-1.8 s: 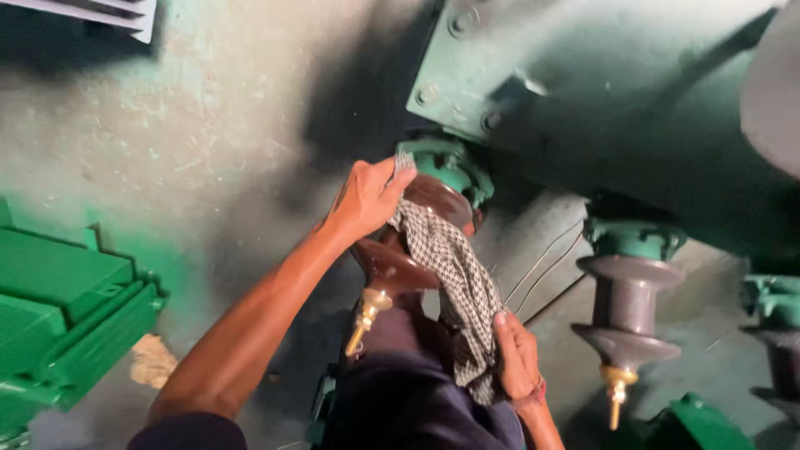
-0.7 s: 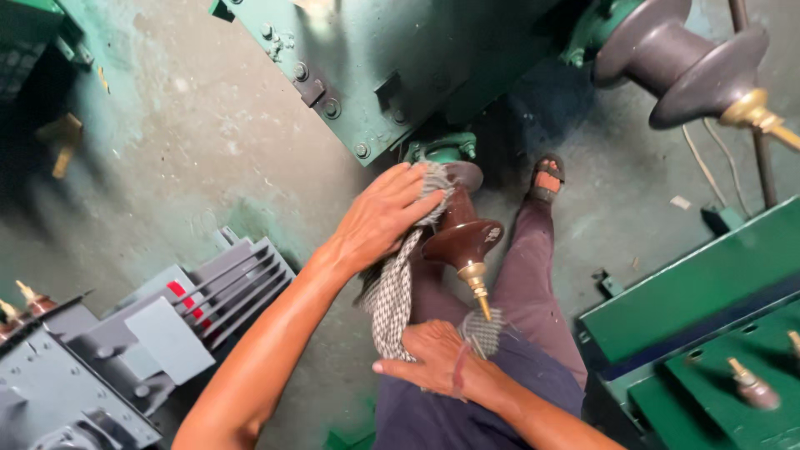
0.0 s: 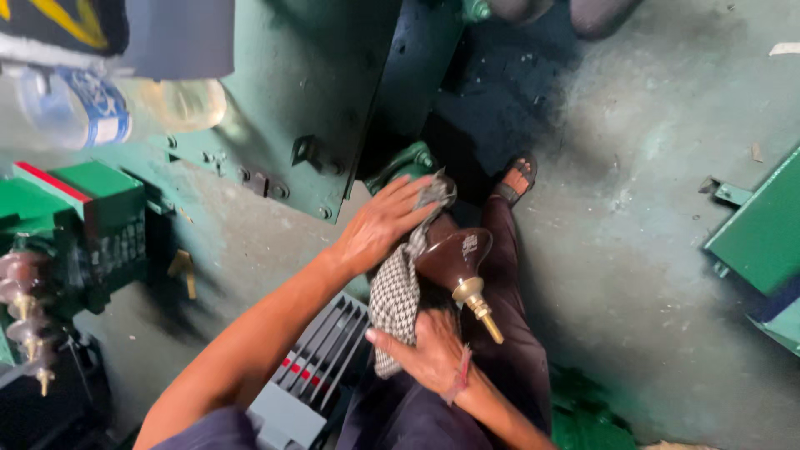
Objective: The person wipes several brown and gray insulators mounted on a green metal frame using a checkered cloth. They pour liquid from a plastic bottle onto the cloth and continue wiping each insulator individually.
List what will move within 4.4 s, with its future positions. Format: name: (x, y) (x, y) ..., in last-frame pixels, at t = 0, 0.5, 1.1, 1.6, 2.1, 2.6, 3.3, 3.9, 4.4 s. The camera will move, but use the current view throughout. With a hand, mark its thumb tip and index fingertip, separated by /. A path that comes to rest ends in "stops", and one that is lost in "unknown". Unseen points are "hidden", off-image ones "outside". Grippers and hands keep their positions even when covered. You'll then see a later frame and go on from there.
black-and-white checkered cloth: (396, 285) (370, 272) (376, 240) (402, 235) (379, 218) (374, 217) (384, 216) (386, 227) (367, 223)
left hand: (423, 211)/(448, 186) (371, 212)/(391, 191) (379, 189)/(394, 180) (437, 207)/(431, 210) (417, 223)/(407, 199) (413, 217)/(398, 198) (435, 206)/(434, 186) (424, 205)/(419, 191) (409, 203)/(402, 180)
right hand: (370, 334)/(392, 334) (350, 342)/(378, 318) (382, 268)/(408, 271) (358, 246)/(378, 264) (354, 238)/(364, 246) (339, 244)/(349, 236) (343, 244)/(352, 248) (345, 268)/(347, 265) (341, 266)/(344, 264)

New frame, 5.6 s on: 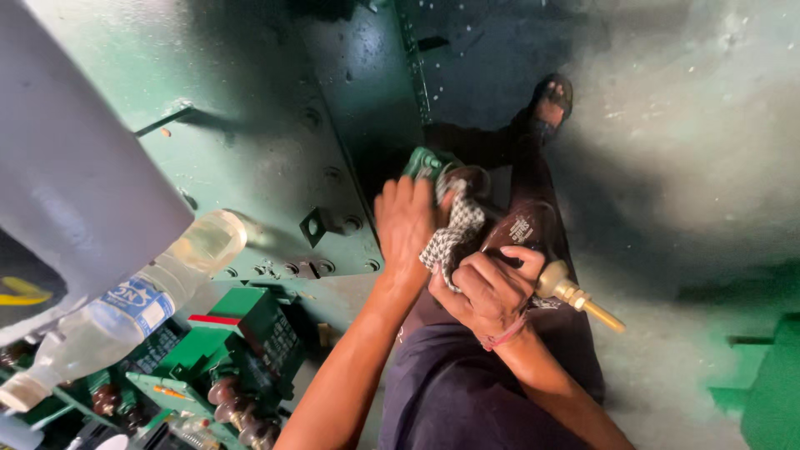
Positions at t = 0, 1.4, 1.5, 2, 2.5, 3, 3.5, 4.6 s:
black-and-white checkered cloth: (452, 238) (459, 278) (462, 267) (456, 271) (478, 237) (461, 266) (471, 253) (548, 253)
left hand: (450, 197)/(427, 197) (450, 182)/(440, 198) (451, 180)/(442, 198) (442, 204)/(431, 219) (467, 174)/(453, 191) (455, 175)/(435, 193) (463, 181)/(443, 191) (495, 217)/(492, 212)
right hand: (443, 263)/(457, 281) (460, 237)/(481, 262) (462, 240)/(480, 262) (463, 246)/(482, 270) (467, 243)/(487, 269) (479, 223)/(496, 256) (469, 217)/(485, 250) (573, 286)/(604, 303)

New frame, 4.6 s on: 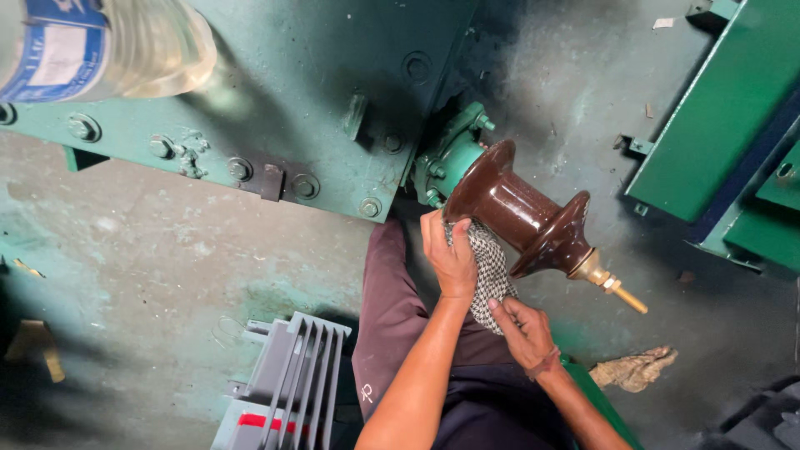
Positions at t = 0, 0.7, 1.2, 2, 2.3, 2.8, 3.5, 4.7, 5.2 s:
black-and-white checkered cloth: (488, 269) (497, 180) (499, 103) (476, 148) (482, 161) (463, 179) (477, 174) (546, 121) (480, 223)
left hand: (460, 221)/(454, 216) (429, 253)/(427, 240) (480, 170)/(465, 154) (482, 192)/(473, 174) (456, 182)/(449, 164) (439, 184)/(432, 164) (440, 179)/(432, 155) (417, 275)/(413, 261) (439, 246)/(431, 218)
right hand: (493, 305)/(509, 324) (517, 205)/(516, 202) (467, 193)/(492, 115) (477, 208)/(476, 172) (479, 204)/(482, 159) (459, 231)/(468, 203) (471, 213)/(466, 199) (503, 150)/(516, 146) (494, 201)/(508, 198)

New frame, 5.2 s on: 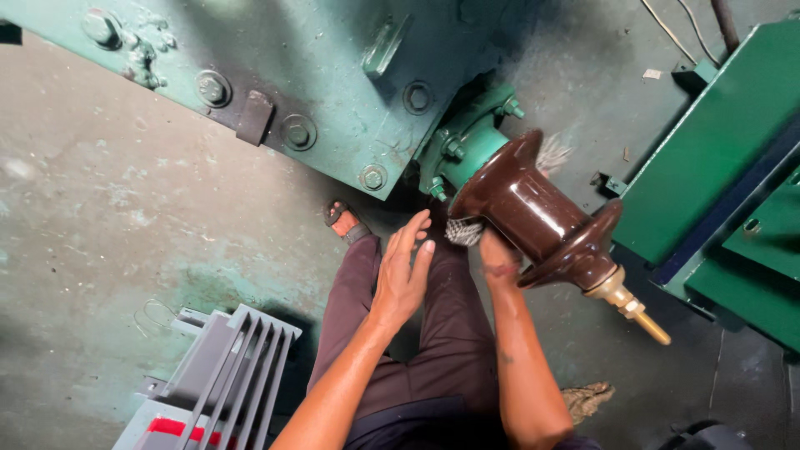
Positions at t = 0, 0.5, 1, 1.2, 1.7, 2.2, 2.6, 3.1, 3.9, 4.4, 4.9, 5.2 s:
black-and-white checkered cloth: (469, 230) (439, 211) (444, 167) (562, 199) (409, 244) (499, 156) (383, 298) (496, 134) (558, 175) (534, 175) (529, 171) (486, 208)
left hand: (428, 245)/(422, 214) (441, 259)/(420, 220) (534, 190)/(563, 183) (509, 230)/(533, 225) (434, 231)/(475, 209) (454, 192)/(501, 153) (488, 352)/(472, 317) (446, 301)/(438, 286) (518, 234)/(489, 207) (480, 236)/(475, 217) (464, 242)/(462, 228) (470, 234)/(465, 225)
right hand: (489, 208)/(501, 208) (419, 275)/(446, 215) (442, 306)/(432, 294) (493, 317)/(486, 301) (518, 292)/(516, 287) (489, 285)/(494, 271) (419, 314)/(412, 303) (493, 189)/(506, 157) (542, 221)/(566, 162) (546, 201)/(541, 204) (530, 226)/(556, 168) (497, 171)/(486, 184)

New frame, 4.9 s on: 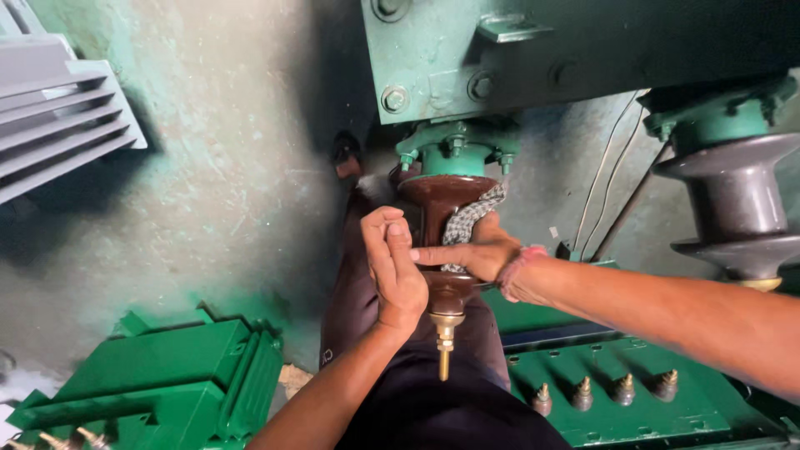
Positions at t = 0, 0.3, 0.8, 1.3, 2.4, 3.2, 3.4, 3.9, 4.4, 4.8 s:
black-and-white checkered cloth: (468, 222) (421, 217) (407, 190) (543, 365) (447, 235) (700, 315) (693, 244) (677, 287) outside outside
left hand: (392, 225)/(400, 214) (401, 224)/(402, 214) (342, 254)/(344, 244) outside (448, 217)/(362, 174) (674, 346)/(650, 324) (701, 239)/(648, 244) (625, 294)/(595, 302) (779, 420)/(781, 404) outside
right hand: (435, 256)/(481, 238) (456, 202)/(435, 202) (496, 181)/(475, 185) (652, 430)/(597, 357) (463, 260)/(445, 232) (759, 310)/(759, 298) (729, 225)/(737, 229) (733, 306)/(728, 293) outside outside

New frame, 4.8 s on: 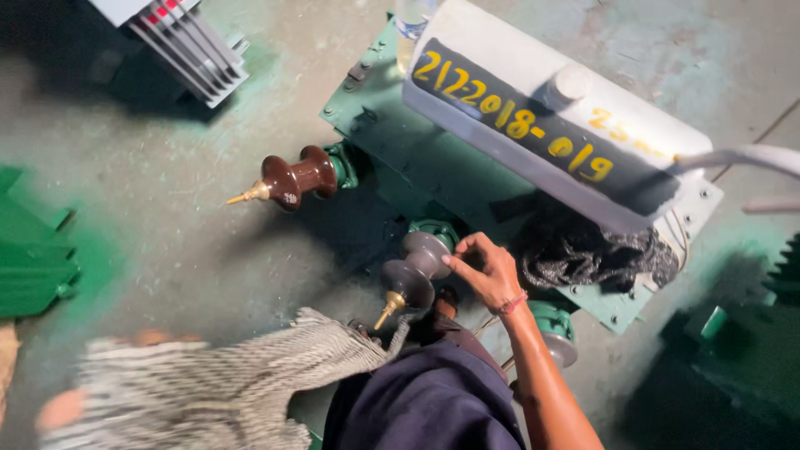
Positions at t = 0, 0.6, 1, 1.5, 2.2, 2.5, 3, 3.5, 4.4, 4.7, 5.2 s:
black-and-white checkered cloth: (212, 387) (202, 347) (215, 310) (221, 392) outside outside outside outside outside (143, 442) (153, 386)
clear plastic bottle with blue label: (412, 27) (412, 27) (351, 118) (256, 258) (288, 415) (234, 429) outside outside outside outside (180, 435)
white bottle cap: hidden outside hidden hidden (250, 321) (192, 427) outside outside outside stops
left hand: (146, 406)/(170, 377) (159, 345)/(144, 346) (239, 309)/(230, 305) (229, 325)/(213, 316) outside outside outside outside outside outside/(155, 439) (130, 419)/(148, 389)
right hand: (446, 260)/(462, 253) (384, 91)/(449, 86) (305, 187)/(323, 142) (351, 297)/(331, 260) (339, 356)/(307, 351) (288, 382)/(239, 359) (247, 447)/(200, 421) (255, 435)/(228, 404) (267, 396)/(232, 361) (284, 384)/(229, 339) (297, 365)/(248, 309)

